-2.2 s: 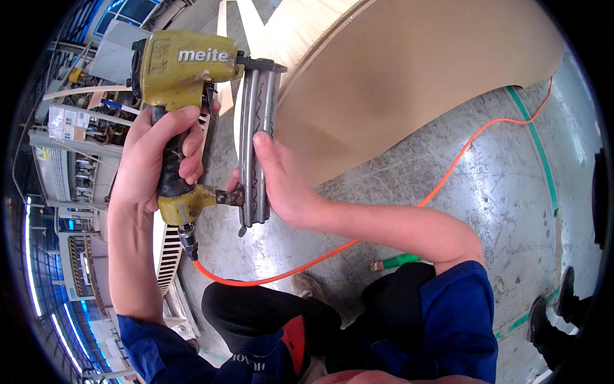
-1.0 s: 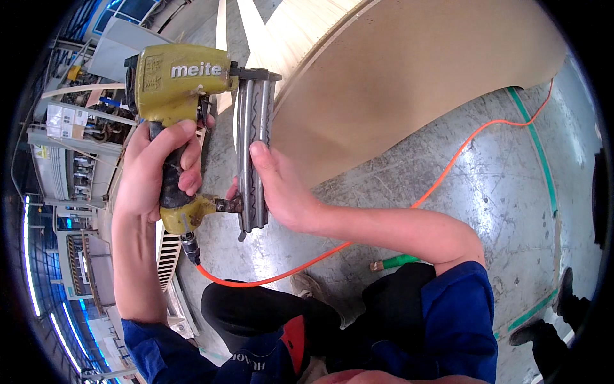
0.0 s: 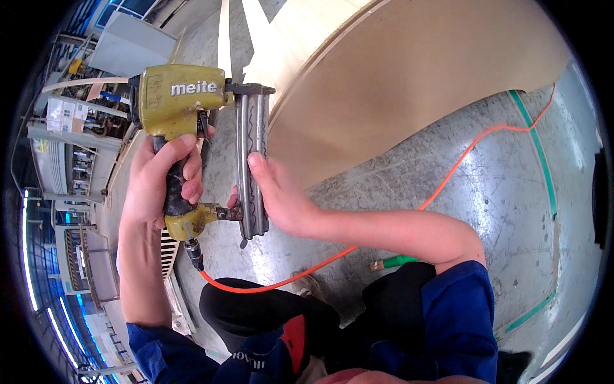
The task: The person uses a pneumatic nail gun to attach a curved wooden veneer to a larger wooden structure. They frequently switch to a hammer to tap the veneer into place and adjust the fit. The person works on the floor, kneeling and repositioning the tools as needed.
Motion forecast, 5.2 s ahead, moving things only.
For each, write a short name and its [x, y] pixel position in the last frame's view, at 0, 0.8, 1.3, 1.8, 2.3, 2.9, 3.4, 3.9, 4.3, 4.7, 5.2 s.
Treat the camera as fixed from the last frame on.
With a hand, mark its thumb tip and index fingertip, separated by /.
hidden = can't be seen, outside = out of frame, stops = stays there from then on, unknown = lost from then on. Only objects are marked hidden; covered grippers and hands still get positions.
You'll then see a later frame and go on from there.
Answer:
yellow-green pneumatic nail gun: [195, 127] [194, 137] [199, 135] [198, 145] [198, 148] [202, 155] [199, 167] [202, 163] [226, 179] [282, 229] [286, 228]
left hand: [191, 134]/[208, 132] [190, 145]/[207, 144] [195, 142]/[211, 143] [193, 152]/[209, 150] [193, 157]/[207, 158] [196, 164]/[210, 163] [193, 174]/[208, 170] [200, 170]/[213, 169] [217, 197]/[226, 197] [287, 233]/[297, 222] [288, 225]/[295, 224]
right hand: [254, 153]/[239, 181] [252, 160]/[238, 191] [252, 161]/[237, 189] [250, 167]/[237, 201] [249, 170]/[237, 198] [251, 177]/[240, 200] [247, 181]/[233, 211] [254, 178]/[239, 208] [282, 177]/[273, 198] [329, 199]/[334, 199] [444, 238]/[443, 223]

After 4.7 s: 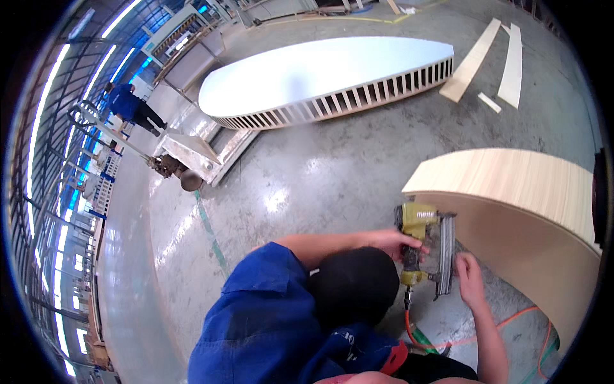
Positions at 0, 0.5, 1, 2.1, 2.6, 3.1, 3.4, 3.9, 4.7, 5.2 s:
yellow-green pneumatic nail gun: [422, 238] [394, 224] [378, 226] [396, 232] stops
claw hammer with green handle: [425, 341] [425, 341] [414, 335] [523, 90] [549, 123] [546, 122] [547, 137] [525, 95] [532, 126] [483, 41]
left hand: [420, 244]/[426, 243] [396, 223]/[399, 227] [380, 270]/[385, 265] unknown
right hand: [461, 260]/[460, 261] [435, 352]/[448, 344] [439, 349]/[446, 344] [517, 282]/[530, 272] [477, 282]/[487, 265] [455, 290]/[461, 270] [447, 289]/[452, 271] [438, 290]/[441, 274] [433, 294]/[436, 281] [430, 296]/[434, 281]

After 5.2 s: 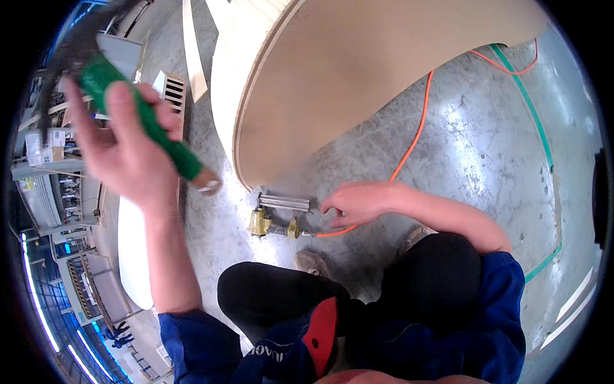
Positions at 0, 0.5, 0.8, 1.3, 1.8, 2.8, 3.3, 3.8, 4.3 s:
claw hammer with green handle: [115, 96] [196, 77] [203, 87] [145, 105] [213, 116] [209, 139] [155, 140] [215, 102] outside
left hand: [141, 81]/[115, 51] [213, 74]/[191, 34] [223, 70]/[206, 27] [151, 89]/[119, 58] [204, 112]/[182, 81] [215, 139]/[192, 109] [164, 132]/[130, 112] [229, 106]/[198, 70] unknown

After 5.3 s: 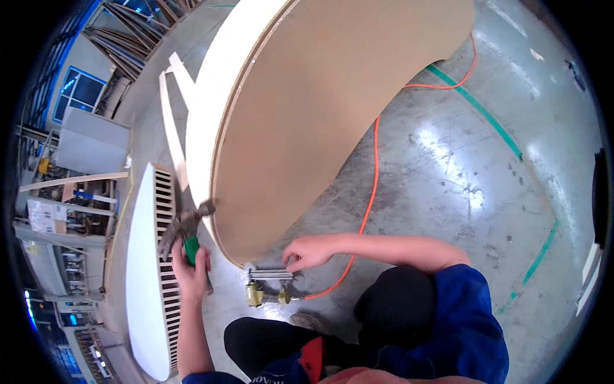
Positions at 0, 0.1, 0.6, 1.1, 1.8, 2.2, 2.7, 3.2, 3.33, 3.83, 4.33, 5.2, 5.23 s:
yellow-green pneumatic nail gun: [266, 289] [266, 289] [266, 289] [266, 289] [266, 289] [266, 289] [266, 289] [266, 289] [266, 289] [265, 288] [218, 299] [173, 258] [172, 258]
claw hammer with green handle: [192, 245] [211, 263] [306, 297] [303, 298] [178, 251] [158, 246] [185, 236] [295, 281] [313, 273] [372, 232] [411, 236] stops
left hand: [200, 250]/[181, 232] [220, 269]/[210, 255] [310, 303]/[315, 292] [306, 304]/[313, 289] [190, 250]/[172, 231] [164, 239]/[142, 220] [188, 235]/[165, 212] [298, 284]/[298, 271] [315, 279]/[317, 265] [276, 294]/[279, 300] [218, 304]/[222, 304] [168, 269]/[178, 258] [168, 269]/[178, 258]
right hand: [288, 272]/[284, 264] [291, 279]/[289, 272] [324, 288]/[326, 269] [310, 287]/[316, 283] [322, 284]/[322, 270] [327, 284]/[326, 269] [320, 287]/[318, 275] [308, 279]/[314, 285] [310, 266]/[313, 272] [367, 225]/[371, 223] [314, 241]/[322, 217] [203, 248]/[204, 264] [202, 248]/[204, 263]

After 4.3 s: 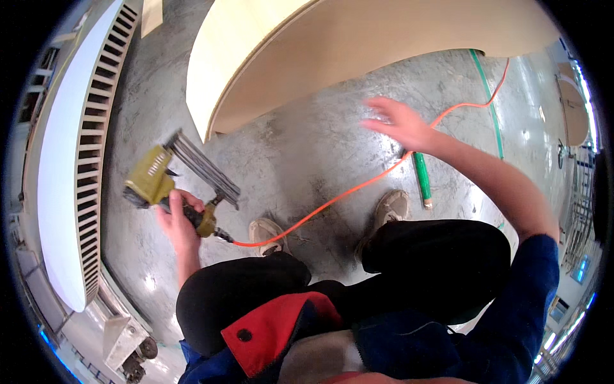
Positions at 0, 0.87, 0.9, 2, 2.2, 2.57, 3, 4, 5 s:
yellow-green pneumatic nail gun: [175, 182] [183, 42] [182, 41] [197, 21] [197, 23] [200, 24] [194, 25] [173, 56] [166, 82]
left hand: [176, 190]/[181, 192] [194, 31]/[210, 35] [195, 30]/[211, 34] [213, 1]/[225, 12] [217, 4]/[227, 18] [218, 5]/[226, 18] [210, 6]/[220, 19] [180, 42]/[198, 47] [169, 84]/[185, 80]
right hand: [367, 128]/[369, 107] [283, 43]/[244, 83] [284, 42]/[244, 83] [300, 28]/[253, 67] [296, 29]/[249, 69] [297, 30]/[251, 71] [293, 27]/[250, 72] [263, 47]/[230, 92] [240, 75]/[218, 115]

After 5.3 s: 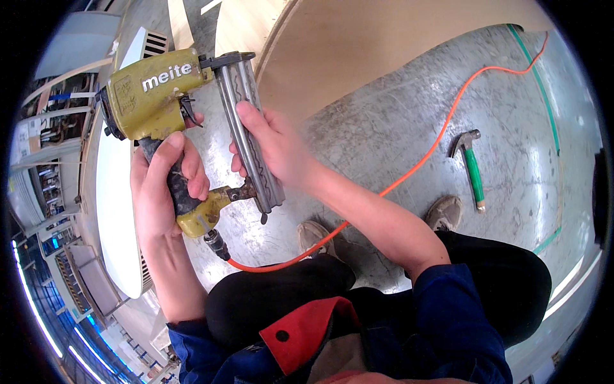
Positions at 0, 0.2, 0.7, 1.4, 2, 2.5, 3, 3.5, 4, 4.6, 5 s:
yellow-green pneumatic nail gun: [178, 123] [176, 124] [182, 140] [182, 148] [188, 150] [195, 169] [196, 163] [200, 176] [202, 172] [208, 179] [206, 178]
left hand: [176, 128]/[194, 116] [175, 130]/[192, 119] [179, 148]/[199, 135] [181, 154]/[198, 141] [187, 156]/[202, 146] [190, 177]/[204, 156] [192, 164]/[207, 156] [196, 178]/[210, 168] [199, 173]/[212, 166] [204, 180]/[217, 173] [202, 178]/[215, 172]
right hand: [243, 102]/[236, 136] [242, 102]/[235, 140] [241, 118]/[236, 148] [238, 124]/[234, 156] [240, 130]/[238, 158] [238, 147]/[240, 172] [240, 141]/[238, 167] [237, 154]/[239, 177] [239, 151]/[240, 173] [241, 160]/[244, 178] [239, 159]/[243, 179]

